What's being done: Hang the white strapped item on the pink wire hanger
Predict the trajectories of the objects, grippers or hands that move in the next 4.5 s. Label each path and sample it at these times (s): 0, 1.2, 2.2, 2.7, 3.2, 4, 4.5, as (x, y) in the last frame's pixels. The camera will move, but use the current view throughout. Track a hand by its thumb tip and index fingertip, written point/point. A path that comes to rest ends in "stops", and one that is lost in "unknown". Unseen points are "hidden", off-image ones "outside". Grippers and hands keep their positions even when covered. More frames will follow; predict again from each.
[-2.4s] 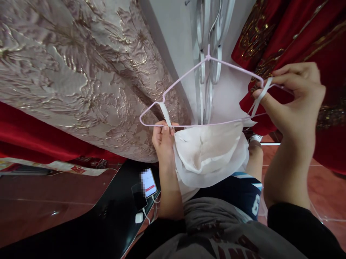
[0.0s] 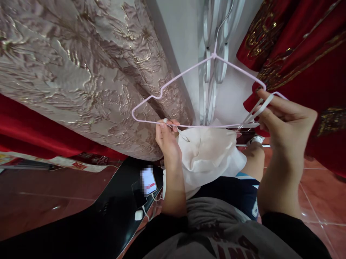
pink wire hanger: (212, 92) (213, 91) (218, 92) (216, 91) (215, 90) (218, 91) (223, 90)
white strapped garment: (207, 155) (203, 158) (199, 161) (203, 157) (208, 158) (210, 157) (210, 155)
left hand: (160, 120)/(170, 127) (165, 121)/(171, 127) (160, 99)/(163, 105) (165, 112)/(159, 112) (171, 114)/(167, 120) (171, 117)/(168, 121) (178, 120)/(177, 120)
right hand: (251, 106)/(258, 92) (233, 127)/(235, 125) (231, 126)/(240, 125) (228, 129)/(235, 125) (275, 118)/(276, 115) (263, 92)/(265, 88) (221, 124)/(223, 123)

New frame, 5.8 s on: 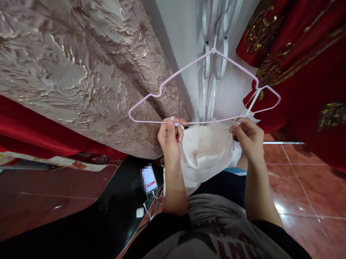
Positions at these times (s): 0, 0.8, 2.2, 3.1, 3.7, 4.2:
pink wire hanger: (210, 88) (212, 88) (222, 87) (219, 86) (218, 86) (218, 88)
white strapped garment: (208, 153) (208, 152) (203, 160) (212, 153) (217, 151) (210, 153)
left hand: (171, 117)/(178, 124) (172, 117)/(178, 122) (177, 111)/(170, 103) (169, 119)/(173, 124) stops
right hand: (233, 125)/(234, 124) (260, 97)/(268, 85) (227, 126)/(236, 121) (270, 118)/(289, 111) (275, 105)/(292, 93) (256, 102)/(266, 90)

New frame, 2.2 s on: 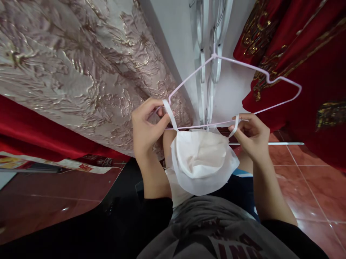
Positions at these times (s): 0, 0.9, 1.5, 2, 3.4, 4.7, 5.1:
pink wire hanger: (218, 91) (215, 89) (214, 90) (214, 92) (206, 91) (213, 91) (218, 90)
white strapped garment: (202, 161) (211, 154) (215, 152) (208, 154) (202, 151) (214, 152) (210, 158)
left hand: (176, 114)/(168, 108) (168, 123)/(172, 127) (167, 122)/(172, 126) (168, 122)/(171, 126) (165, 121)/(173, 123) (169, 120)/(175, 125) (176, 122)/(184, 126)
right hand: (225, 127)/(233, 122) (267, 119)/(286, 111) (272, 106)/(288, 94) (251, 104)/(260, 93) (214, 134)/(210, 123) (282, 108)/(292, 95) (231, 122)/(232, 118)

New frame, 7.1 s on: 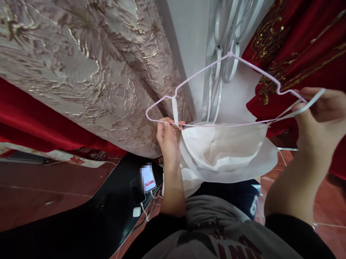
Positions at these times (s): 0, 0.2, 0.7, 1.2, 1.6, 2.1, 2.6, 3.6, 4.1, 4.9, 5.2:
pink wire hanger: (228, 91) (227, 91) (224, 91) (225, 89) (218, 90) (219, 90) (218, 90) (223, 90) (222, 89) (229, 91) (228, 91)
white strapped garment: (224, 153) (218, 155) (212, 155) (216, 156) (199, 152) (211, 153) (213, 150) (209, 157) (204, 154) (206, 156) (209, 159)
left hand: (166, 117)/(170, 125) (166, 117)/(170, 125) (170, 117)/(172, 125) (152, 111)/(162, 110) (152, 120)/(151, 119) (175, 117)/(175, 121) (171, 114)/(171, 121) (180, 119)/(180, 123) (151, 122)/(145, 112) (176, 104)/(171, 99) (169, 93)/(169, 100)
right hand: (287, 103)/(298, 92) (263, 101)/(277, 93) (224, 137)/(225, 124) (225, 130)/(228, 121) (221, 133)/(222, 122) (250, 118)/(249, 115) (272, 94)/(284, 79) (240, 125)/(237, 121) (255, 120)/(231, 124) (258, 121)/(239, 123) (255, 121)/(237, 123)

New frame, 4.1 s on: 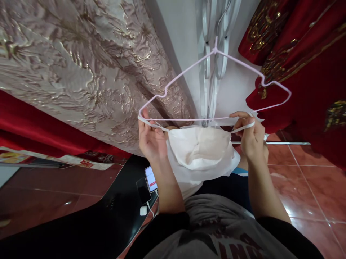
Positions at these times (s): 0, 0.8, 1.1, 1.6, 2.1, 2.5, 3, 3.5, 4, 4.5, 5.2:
white strapped garment: (200, 153) (203, 155) (205, 158) (207, 154) (217, 151) (212, 151) (210, 155) (212, 152) (195, 152) (210, 152) (207, 155)
left hand: (148, 124)/(141, 115) (170, 105)/(165, 101) (163, 94)/(162, 101) (171, 112)/(175, 117) (166, 112)/(169, 119) (163, 111)/(166, 120) (165, 110)/(168, 120) (171, 129)/(179, 132) (140, 122)/(144, 117) (162, 120)/(169, 127) (161, 119)/(167, 127)
right hand: (250, 116)/(228, 122) (253, 116)/(235, 120) (250, 117)/(234, 120) (242, 119)/(233, 118) (272, 105)/(277, 102) (259, 96)/(266, 93) (238, 122)/(240, 116) (226, 127)/(224, 127) (223, 130)/(222, 130) (246, 126)/(251, 117) (238, 125)/(241, 125)

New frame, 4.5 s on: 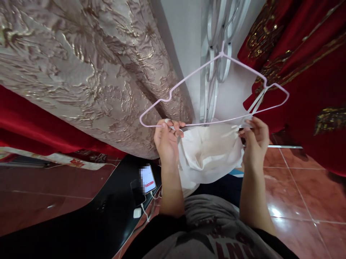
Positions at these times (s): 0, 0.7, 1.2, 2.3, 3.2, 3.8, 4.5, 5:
white strapped garment: (210, 153) (207, 155) (215, 149) (196, 161) (212, 155) (210, 155) (212, 155) (208, 154)
left hand: (164, 119)/(170, 127) (163, 117)/(168, 127) (160, 115)/(165, 126) (168, 110)/(163, 103) (159, 115)/(165, 125) (156, 111)/(162, 124) (159, 112)/(164, 125) (164, 118)/(168, 125)
right hand: (244, 128)/(249, 120) (237, 126)/(239, 127) (282, 94)/(321, 73) (223, 132)/(224, 119) (264, 134)/(300, 117) (255, 104)/(271, 99) (250, 101)/(261, 88) (219, 127)/(218, 125)

